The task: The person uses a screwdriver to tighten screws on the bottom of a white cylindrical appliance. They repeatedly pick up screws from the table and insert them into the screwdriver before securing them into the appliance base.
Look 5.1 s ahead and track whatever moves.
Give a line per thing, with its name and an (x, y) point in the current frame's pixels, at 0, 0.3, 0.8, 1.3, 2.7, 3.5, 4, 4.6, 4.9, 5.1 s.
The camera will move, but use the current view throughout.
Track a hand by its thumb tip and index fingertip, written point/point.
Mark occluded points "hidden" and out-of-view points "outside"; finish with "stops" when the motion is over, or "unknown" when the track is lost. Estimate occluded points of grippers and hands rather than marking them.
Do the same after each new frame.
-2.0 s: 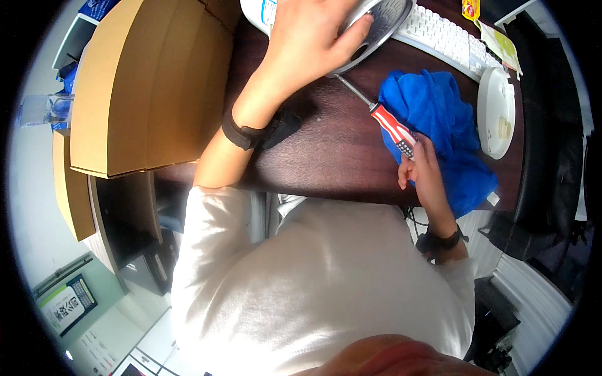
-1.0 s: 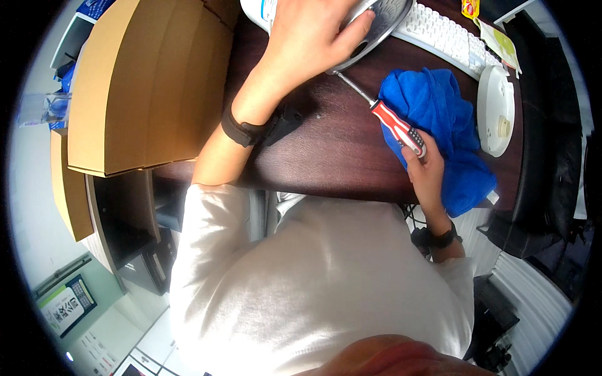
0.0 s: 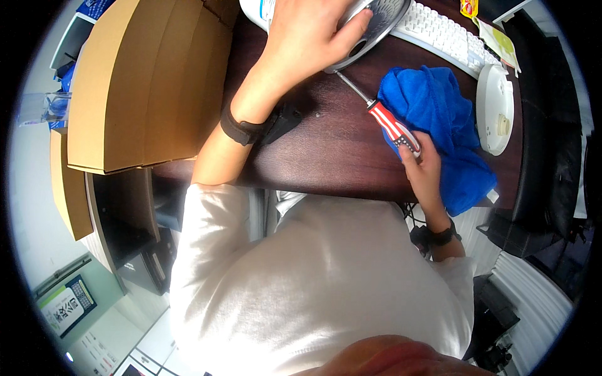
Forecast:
screwdriver with American flag handle: (385, 117) (387, 134) (375, 147) (416, 131) (434, 104) (429, 101) (431, 108) (418, 107) (416, 114) (415, 123)
white cylindrical rice cooker: (326, 17) (328, 18) (328, 20) (331, 5) (331, 5) (331, 5) (331, 5) (290, 17) (285, 34) (273, 40)
small silver screw: (318, 115) (318, 115) (321, 113) (354, 72) (380, 23) (377, 32) (401, 51) (384, 59) (381, 68) (376, 76)
left hand: (365, 13)/outside (368, 13)/outside (367, 13)/outside (358, 26)/(374, 6) (372, 22)/(374, 22) (369, 31)/(373, 24) (352, 22)/(381, 0) (263, 55)/(239, 16) (245, 83)/(218, 46) (241, 83)/(194, 58)
right hand: (399, 147)/(406, 134) (399, 160)/(406, 141) (392, 171)/(399, 150) (436, 156)/(426, 139) (453, 134)/(439, 117) (453, 132)/(438, 112) (447, 133)/(440, 121) (434, 134)/(433, 121) (434, 142)/(434, 127) (431, 151)/(433, 134)

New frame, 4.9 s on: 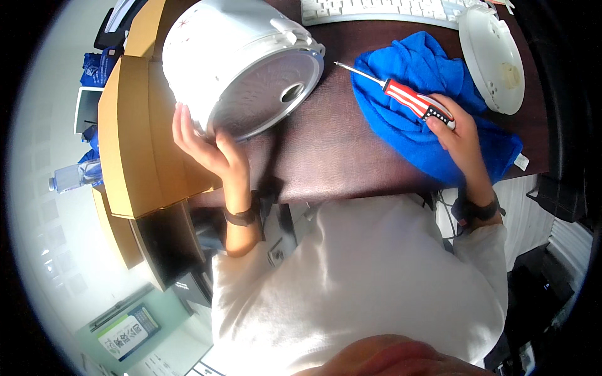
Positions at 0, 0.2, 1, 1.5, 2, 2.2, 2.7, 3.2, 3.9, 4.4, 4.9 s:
screwdriver with American flag handle: (402, 94) (401, 104) (390, 82) (379, 74) (378, 73) (377, 74) (376, 75) (375, 73) (375, 71) (378, 71) (373, 72)
white cylindrical rice cooker: (242, 68) (234, 76) (232, 55) (236, 53) (237, 52) (236, 52) (237, 52) (235, 49) (233, 50) hidden hidden
small silver screw: (336, 63) (332, 73) (320, 47) (316, 41) (316, 39) (315, 39) (316, 41) hidden hidden hidden hidden
left hand: (217, 125)/(182, 107) (214, 127)/(170, 122) (212, 92)/(174, 84) (214, 94)/(177, 70) (221, 77)/(181, 68) (220, 77)/(181, 68) (221, 76)/(183, 67) (224, 74)/(185, 64) (228, 75)/(186, 64) unknown
right hand: (428, 118)/(428, 101) (426, 130)/(427, 110) (418, 110)/(419, 90) (404, 101)/(408, 82) (400, 102)/(407, 82) (399, 103)/(407, 82) (397, 105)/(405, 83) (412, 94)/(405, 107) (420, 81)/(409, 108) (421, 86)/(407, 106) (414, 91)/(402, 103)

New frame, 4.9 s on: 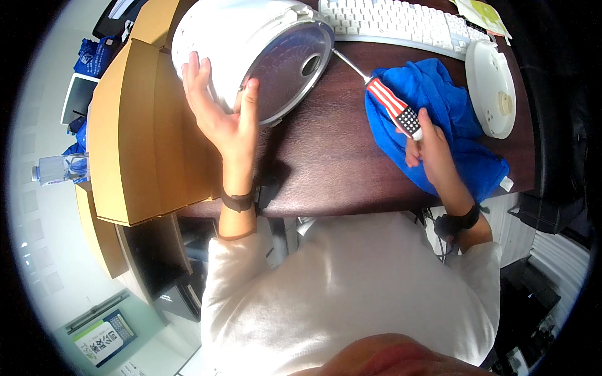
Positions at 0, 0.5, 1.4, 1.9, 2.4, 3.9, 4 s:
screwdriver with American flag handle: (383, 95) (385, 90) (385, 93) (383, 92) (384, 93) (398, 105) (398, 105)
white cylindrical rice cooker: hidden hidden hidden (251, 54) (254, 54) (252, 72) (255, 70)
right hand: (419, 116)/(405, 126) (422, 108)/(403, 121) (417, 113)/(399, 120) (415, 112)/(398, 122) (411, 114)/(398, 113) (421, 142)/(425, 116) (421, 144)/(425, 118)

